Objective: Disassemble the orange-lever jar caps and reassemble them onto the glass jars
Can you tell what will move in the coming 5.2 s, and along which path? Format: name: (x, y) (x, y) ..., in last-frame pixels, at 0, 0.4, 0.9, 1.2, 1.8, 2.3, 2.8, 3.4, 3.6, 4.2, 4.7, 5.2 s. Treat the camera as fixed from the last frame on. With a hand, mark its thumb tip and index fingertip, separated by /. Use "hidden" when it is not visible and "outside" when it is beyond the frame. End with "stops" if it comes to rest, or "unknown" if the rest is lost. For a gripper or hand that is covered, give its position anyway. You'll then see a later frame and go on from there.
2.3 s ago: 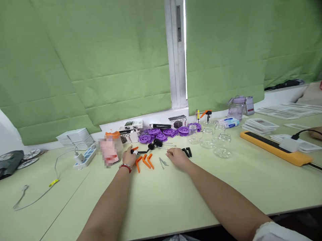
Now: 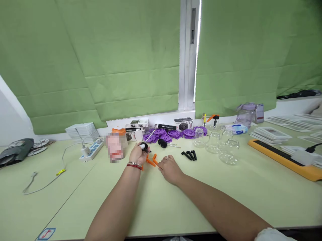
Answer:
black pump cap with dip tube: (144, 147) (147, 150) (146, 150) (152, 154) (157, 153) (160, 155) (161, 156) (161, 157) (160, 155) (156, 153) stops
orange lever: (155, 159) (156, 161) (167, 145) (173, 143) (168, 149) (167, 151) (167, 153) (167, 153) (166, 153) (162, 150) stops
left hand: (145, 147)/(143, 142) (147, 147)/(146, 144) (147, 145)/(146, 145) (155, 148)/(152, 147) (162, 152)/(158, 144) (166, 155)/(162, 146) (159, 147)/(163, 146) (159, 148)/(164, 147) (157, 148)/(161, 146) (153, 147)/(156, 147) (154, 148)/(156, 147) (156, 149)/(157, 148)
right hand: (160, 168)/(161, 170) (163, 164)/(161, 169) (173, 150)/(172, 149) (179, 148)/(179, 147) (175, 156)/(175, 154) (175, 158)/(174, 157) (174, 160)/(174, 159) (174, 159)/(174, 159) (173, 158)/(173, 159) (166, 175)/(167, 177) (165, 178)/(165, 181) (161, 189)/(162, 192)

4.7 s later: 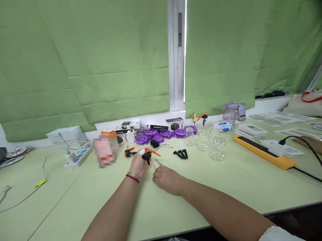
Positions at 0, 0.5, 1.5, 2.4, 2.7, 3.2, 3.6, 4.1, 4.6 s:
black pump cap with dip tube: (147, 156) (148, 157) (155, 160) (156, 162) (155, 159) (156, 164) (155, 161) (150, 156) (148, 153)
black spout nozzle: hidden hidden hidden hidden hidden hidden hidden (176, 152) (164, 157)
small metal pin: hidden hidden (154, 148) (154, 155) hidden hidden hidden hidden hidden
left hand: (146, 150)/(148, 149) (148, 150)/(149, 149) (154, 152)/(157, 152) (154, 150)/(158, 153) (152, 149)/(156, 151) (161, 162)/(162, 153) (158, 157)/(159, 154) (153, 150)/(153, 152) (149, 148)/(149, 149)
right hand: (158, 180)/(158, 183) (154, 191)/(154, 194) (155, 147)/(153, 145) (155, 156)/(152, 157) (154, 166)/(149, 158) (157, 163)/(150, 163) (157, 159)/(153, 154) (179, 155)/(179, 154) (165, 159)/(165, 158)

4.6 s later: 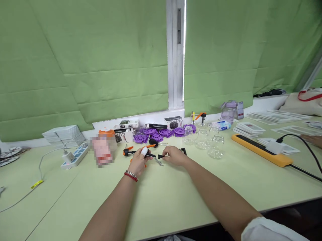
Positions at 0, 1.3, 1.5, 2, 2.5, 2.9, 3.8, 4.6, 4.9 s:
black spout nozzle: (163, 156) (159, 156) (159, 155) (159, 155) (157, 157) (156, 154) (158, 161) (158, 163) (153, 159)
left hand: (148, 147)/(148, 149) (152, 155)/(148, 150) stops
right hand: (164, 158)/(164, 157) (159, 158)/(156, 158) (159, 157)/(156, 158) (159, 157)/(155, 156) (157, 159)/(149, 153) (154, 157)/(150, 150) (154, 157)/(154, 160) (155, 158)/(152, 159) (159, 155)/(159, 156)

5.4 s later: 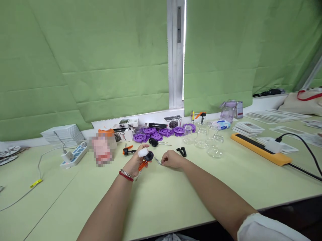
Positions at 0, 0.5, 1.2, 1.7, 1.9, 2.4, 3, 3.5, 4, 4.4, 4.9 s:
black pump cap with dip tube: (149, 156) (152, 162) (152, 164) (154, 166) stops
orange lever: (143, 165) (145, 170) (146, 172) stops
small metal pin: hidden hidden (159, 155) (155, 158) (154, 159) hidden hidden (155, 161) (155, 162) hidden hidden
left hand: (148, 150)/(150, 146) (152, 152)/(155, 153) (152, 152)/(156, 155) (154, 154)/(159, 160) stops
right hand: (163, 165)/(162, 165) (166, 166)/(164, 166) (158, 156)/(158, 155) (155, 160)/(155, 158) (155, 162)/(155, 159) (155, 162)/(155, 160) (155, 164)/(156, 160) (155, 166)/(155, 160) (155, 165)/(156, 161) (156, 163)/(155, 161) (156, 163)/(156, 161)

